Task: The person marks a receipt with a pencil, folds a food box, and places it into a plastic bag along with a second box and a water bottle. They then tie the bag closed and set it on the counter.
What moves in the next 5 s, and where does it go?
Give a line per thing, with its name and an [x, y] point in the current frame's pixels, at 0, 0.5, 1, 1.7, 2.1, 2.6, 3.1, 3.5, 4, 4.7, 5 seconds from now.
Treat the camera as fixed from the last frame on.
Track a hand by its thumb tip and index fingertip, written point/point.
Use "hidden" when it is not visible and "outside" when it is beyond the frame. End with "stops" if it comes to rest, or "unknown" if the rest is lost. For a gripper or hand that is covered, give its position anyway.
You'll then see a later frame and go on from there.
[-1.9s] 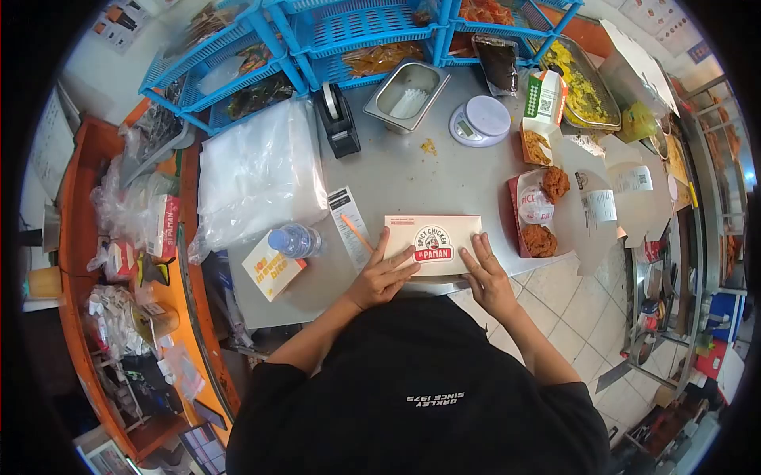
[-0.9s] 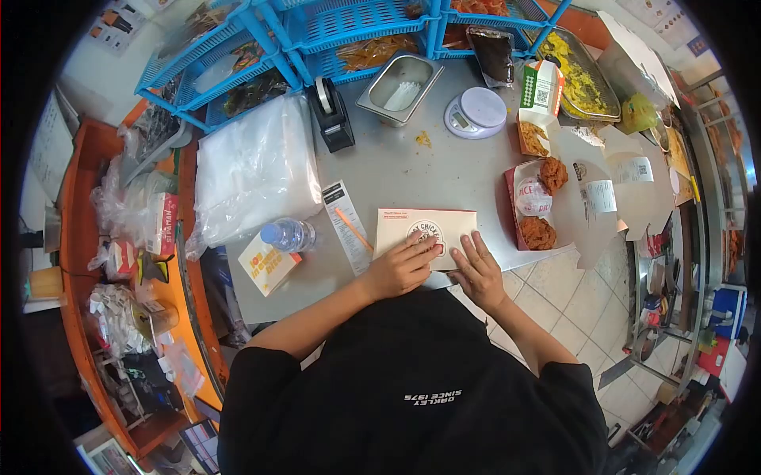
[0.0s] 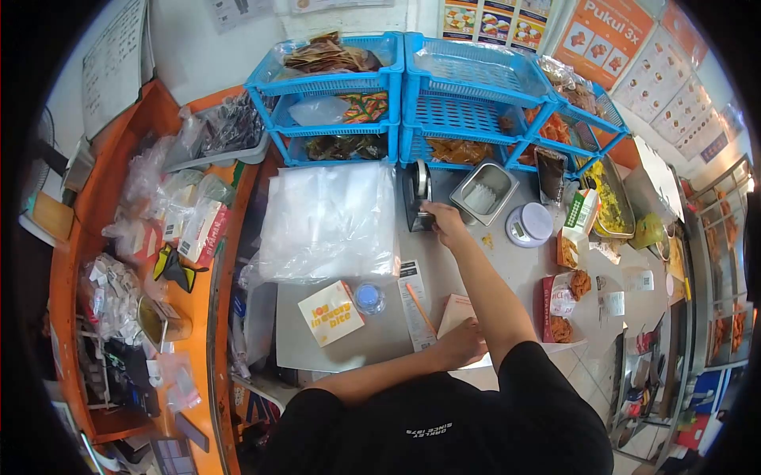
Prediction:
red and cream Paman chicken box: [459, 317] [476, 321] [478, 322] [475, 321] [469, 287] [491, 282] stops
small 'joy in every bite' box: [572, 241] [572, 241] [572, 241] [572, 241] [575, 233] [491, 260] [469, 288] [485, 285] [488, 281] [391, 284] [305, 279]
left hand: [479, 353]/[484, 348] [483, 352]/[485, 348] [484, 348]/[499, 340] [488, 350]/[486, 343] [487, 316]/[487, 302] [492, 241]/[463, 206] [438, 308]/[446, 291] [479, 308]/[503, 262] [487, 309]/[510, 260] [417, 321]/[375, 280] [318, 311]/[275, 278]
right hand: [422, 200]/[419, 207] [479, 242]/[480, 235] [492, 354]/[530, 340] [511, 360]/[541, 348] [562, 239]/[562, 242] [477, 298]/[480, 294] [498, 295]/[490, 276] [507, 300]/[513, 266] [517, 292]/[528, 260] [440, 219]/[442, 210] [423, 213]/[422, 219]

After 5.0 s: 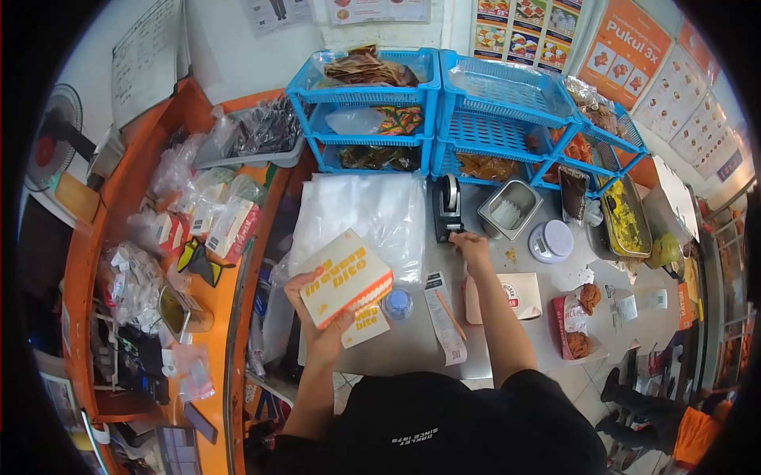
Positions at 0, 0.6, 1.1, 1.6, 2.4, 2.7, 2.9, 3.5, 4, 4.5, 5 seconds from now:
small 'joy in every bite' box: [342, 279] [346, 269] [336, 304] [359, 307] stops
water bottle with blue cap: [398, 304] [398, 304] [401, 297] [448, 313] stops
clear plastic bag: hidden hidden hidden [347, 236] [345, 209] [366, 190] [389, 270] [424, 305] [422, 329] [422, 341] [428, 331]
left hand: [354, 310]/[314, 276] [359, 292]/[320, 267] [336, 329]/[324, 304] [342, 253]/[337, 244] [353, 226]/[319, 179] [325, 215]/[342, 207] [358, 255]/[372, 250] [378, 278]/[396, 267] [339, 296]/[335, 304] [363, 368]/[337, 351] [367, 315]/[357, 317]
right hand: [452, 225]/[450, 231] [371, 280]/[365, 289] [380, 277]/[384, 270] [356, 244]/[369, 227] [320, 144]/[342, 162] [410, 205]/[415, 173] [416, 306]/[403, 253] [475, 334]/[464, 321] [468, 304]/[470, 308] [463, 298]/[479, 329] [493, 320]/[496, 322]

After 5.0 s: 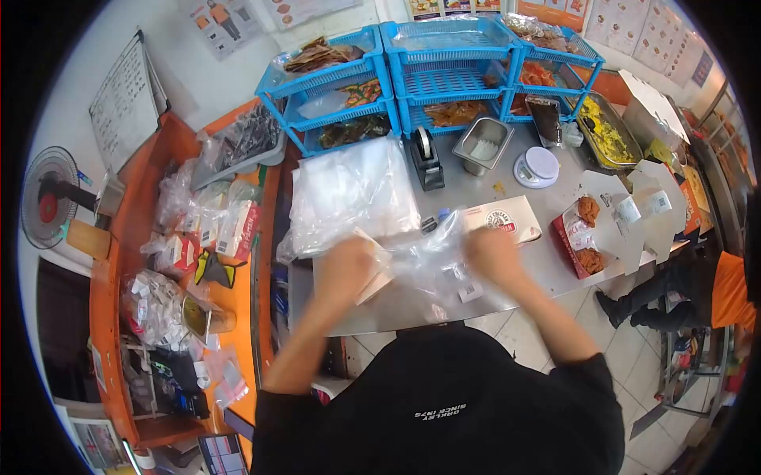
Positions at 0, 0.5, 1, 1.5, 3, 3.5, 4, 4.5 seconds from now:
red and cream Paman chicken box: [502, 221] [502, 221] [502, 221] [502, 221] [496, 202] [453, 249] [478, 304] [467, 295]
clear plastic bag: [422, 259] [435, 242] [453, 273] [440, 298] [457, 296] [452, 326] [473, 314] [468, 307]
left hand: [360, 255]/[351, 257] [327, 253]/[339, 243] [413, 290]/[395, 252] [369, 294]/[372, 286] [434, 306]/[442, 286] [418, 294]/[408, 260] [423, 331]/[437, 314] [416, 318]/[424, 310]
right hand: [485, 238]/[489, 239] [531, 200]/[511, 197] [499, 196]/[477, 237] [500, 256]/[500, 231] [498, 219]/[501, 170] [480, 284]/[473, 204] [490, 321]/[461, 287] [477, 317]/[455, 278]

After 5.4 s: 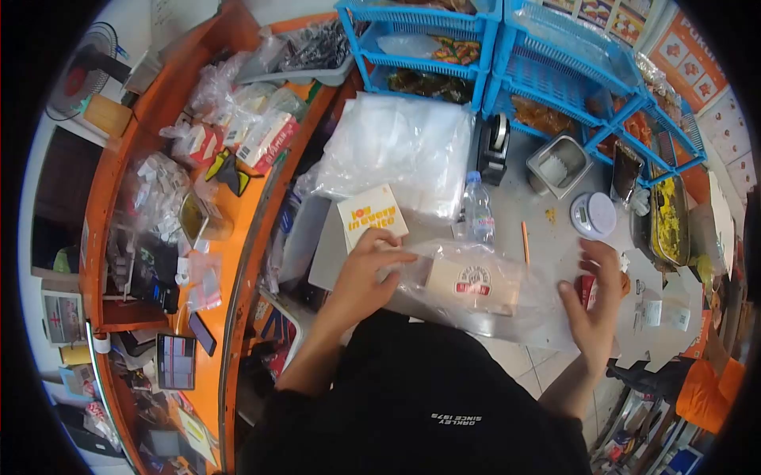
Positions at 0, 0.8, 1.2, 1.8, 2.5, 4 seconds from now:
small 'joy in every bite' box: [372, 217] [372, 217] [372, 217] [372, 217] [372, 217] [514, 278]
small 'joy in every bite' box: [373, 253] [373, 253] [373, 253] [373, 253] hidden [374, 228]
clear plastic bag: [476, 289] [476, 289] [476, 289] [476, 289] [489, 280] [496, 281]
left hand: [403, 276]/[414, 253] [336, 101]/[342, 90] [409, 42]/[407, 42] [357, 40]/[357, 41] [450, 235]/[464, 227] [405, 280]/[413, 231]
right hand: [564, 278]/[587, 238] [417, 41]/[427, 38] [413, 37]/[415, 36] [397, 38]/[403, 32] [472, 254]/[479, 247] [507, 309]/[512, 290]

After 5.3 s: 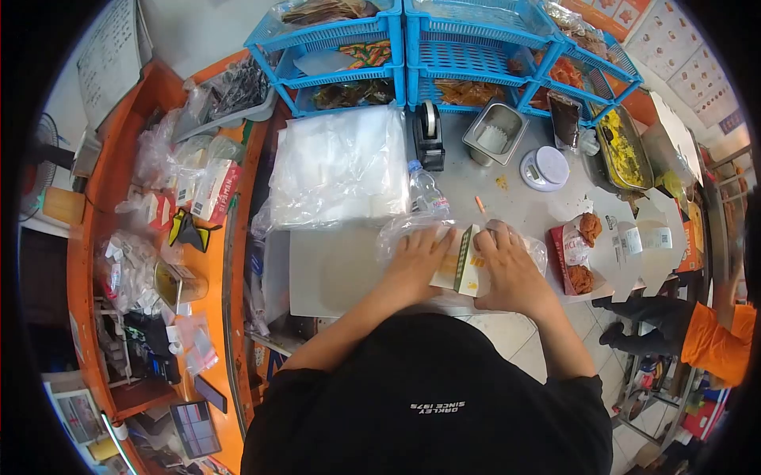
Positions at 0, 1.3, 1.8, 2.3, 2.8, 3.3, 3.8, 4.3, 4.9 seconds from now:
red and cream Paman chicken box: [432, 265] [432, 265] [432, 265] [432, 265] [432, 265] [485, 276] hidden hidden hidden
small 'joy in every bite' box: [449, 258] [463, 269] [463, 269] [463, 269] [463, 269] [434, 294] [413, 305] [374, 273] [428, 292]
water bottle with blue cap: [426, 190] hidden [441, 217] [387, 287] [385, 277] [366, 287] hidden hidden hidden
clear plastic bag: [461, 255] [440, 269] [425, 272] [434, 277] [436, 259] [424, 294] [390, 306] [368, 270] [413, 284]
left hand: [438, 289]/[449, 227] [385, 273]/[405, 265] [375, 267]/[380, 231] [364, 271]/[361, 200] [417, 215]/[400, 201] [306, 233]/[322, 236] [379, 314]/[361, 308] [378, 319]/[367, 224] [412, 312]/[442, 281]
right hand: [481, 293]/[483, 243] [417, 195]/[419, 154] [415, 224]/[453, 187] [379, 258]/[396, 246] [469, 264]/[500, 240] [598, 260]/[614, 234] [415, 311]/[423, 278] [397, 281]/[385, 276] [353, 222]/[360, 229]

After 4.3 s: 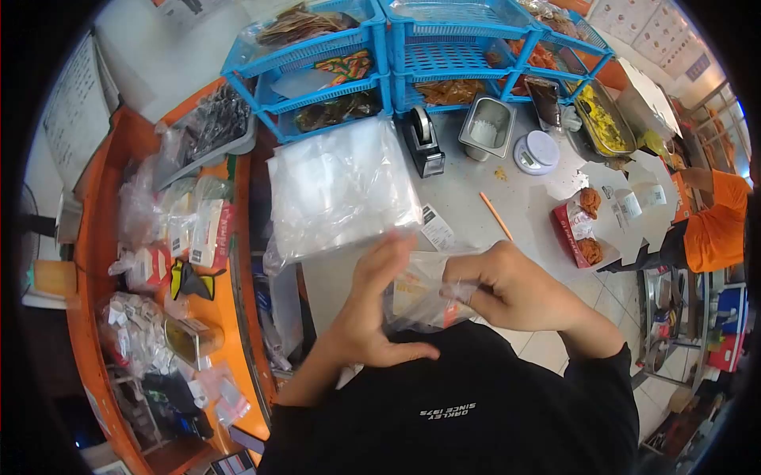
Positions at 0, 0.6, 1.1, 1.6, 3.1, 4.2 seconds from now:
red and cream Paman chicken box: hidden hidden [454, 297] [455, 229] [306, 430] hidden
small 'joy in every bite' box: [422, 291] [465, 296] [453, 263] [397, 305] [327, 446] [318, 412]
water bottle with blue cap: hidden hidden hidden [481, 322] [349, 471] hidden
clear plastic bag: [428, 291] [453, 293] [438, 278] [420, 282] [328, 460] [311, 425]
left hand: [437, 334]/[412, 244] [452, 318]/[474, 282] [426, 264]/[427, 265] [312, 248]/[322, 243] [328, 466]/[337, 464] [299, 431]/[303, 429]
right hand: [457, 295]/[445, 293] [386, 244]/[393, 249] [517, 249]/[529, 232] [408, 252]/[391, 236] [267, 443]/[250, 447] [334, 285]/[328, 268]

